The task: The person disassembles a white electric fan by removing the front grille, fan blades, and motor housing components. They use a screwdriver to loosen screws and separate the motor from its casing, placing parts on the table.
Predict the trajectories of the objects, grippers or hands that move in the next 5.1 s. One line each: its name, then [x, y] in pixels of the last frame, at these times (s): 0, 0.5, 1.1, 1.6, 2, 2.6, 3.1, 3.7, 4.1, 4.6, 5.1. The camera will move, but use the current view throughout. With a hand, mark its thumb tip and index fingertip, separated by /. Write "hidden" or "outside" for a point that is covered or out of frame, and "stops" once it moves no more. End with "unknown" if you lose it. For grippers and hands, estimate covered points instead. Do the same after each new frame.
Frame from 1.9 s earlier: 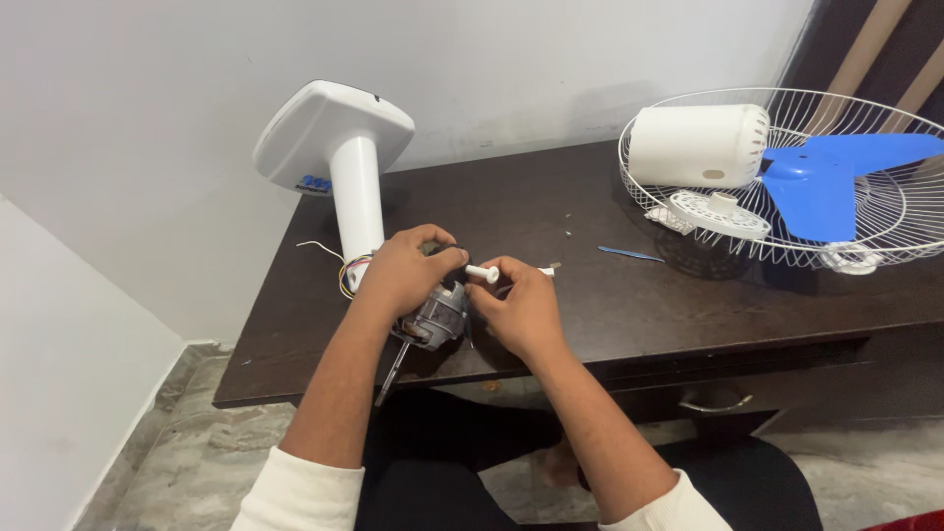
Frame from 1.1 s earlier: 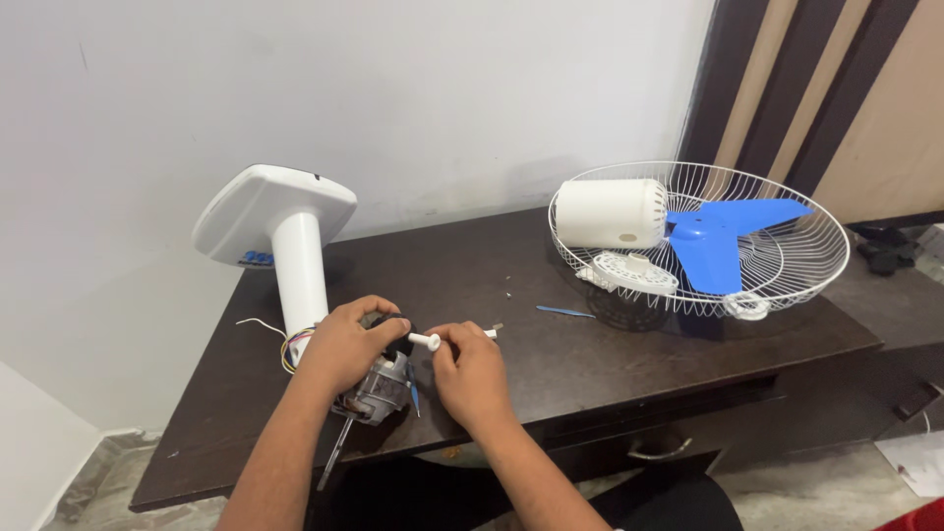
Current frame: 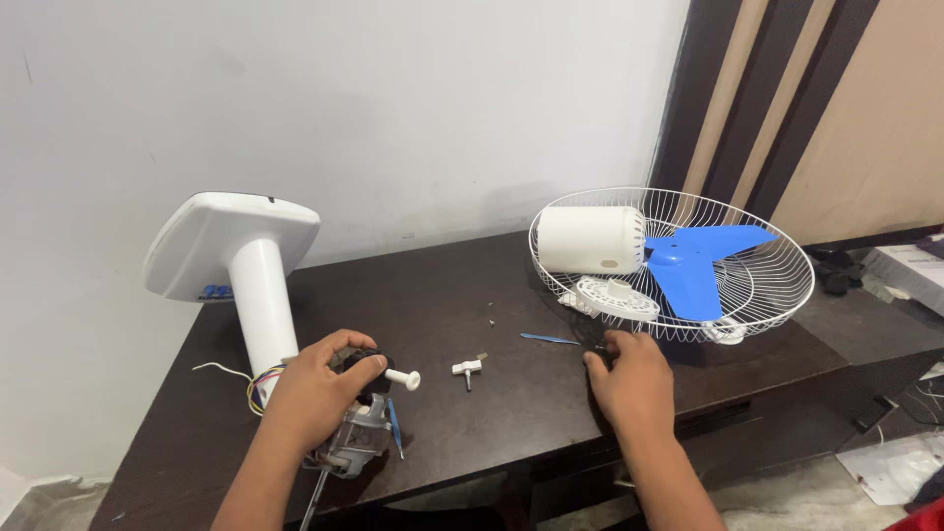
right hand: [590, 356]/[608, 338] [636, 358]/[642, 344] [627, 369]/[628, 360] [626, 360]/[631, 355] [628, 363]/[630, 355] [624, 369]/[626, 362] [598, 344]/[603, 340] [534, 349]/[534, 340] [503, 333]/[503, 334] [580, 376]/[580, 369] [580, 389]/[579, 382]

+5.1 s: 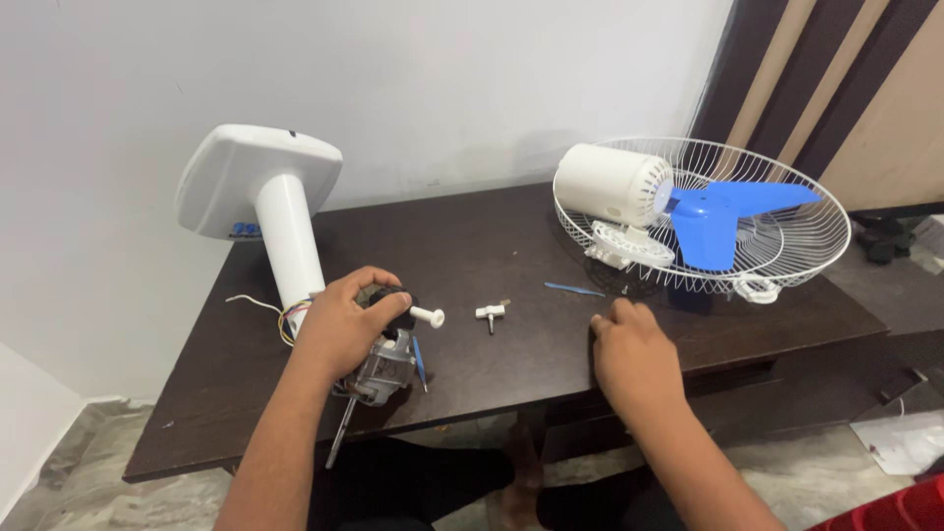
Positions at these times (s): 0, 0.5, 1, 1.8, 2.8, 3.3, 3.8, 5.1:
small blue screwdriver: [419, 361] [419, 361] [419, 361] [419, 361] [419, 361] [419, 361] [484, 304] hidden
left hand: [404, 301]/[393, 293] [405, 300]/[394, 294] [404, 298]/[395, 293] [403, 299]/[393, 290] [399, 300]/[391, 295] [402, 301]/[391, 293] [408, 298]/[398, 291] [384, 280]/[384, 282]
right hand: [599, 332]/[598, 326] [603, 345]/[611, 306] [606, 354]/[607, 315] [554, 357]/[591, 320] [569, 342]/[608, 304] [436, 410]/[444, 354] [471, 367]/[485, 320] [415, 320]/[416, 311]

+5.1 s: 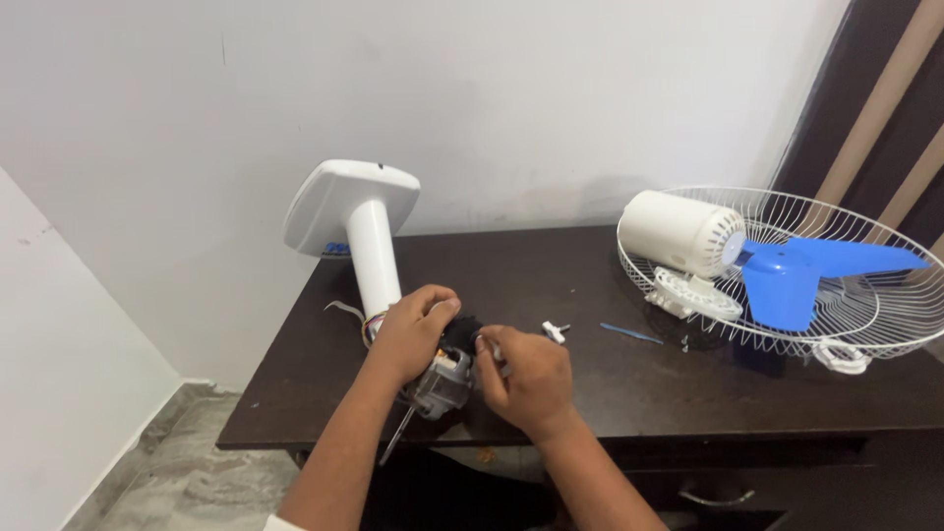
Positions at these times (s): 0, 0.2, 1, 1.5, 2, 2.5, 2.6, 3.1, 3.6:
right hand: [478, 341]/[480, 332] [482, 338]/[484, 327] [476, 335]/[483, 323] [473, 335]/[490, 334] [479, 325]/[501, 363] [479, 338]/[492, 354] [477, 340]/[490, 350] [499, 336]/[497, 341] [490, 333]/[497, 338]

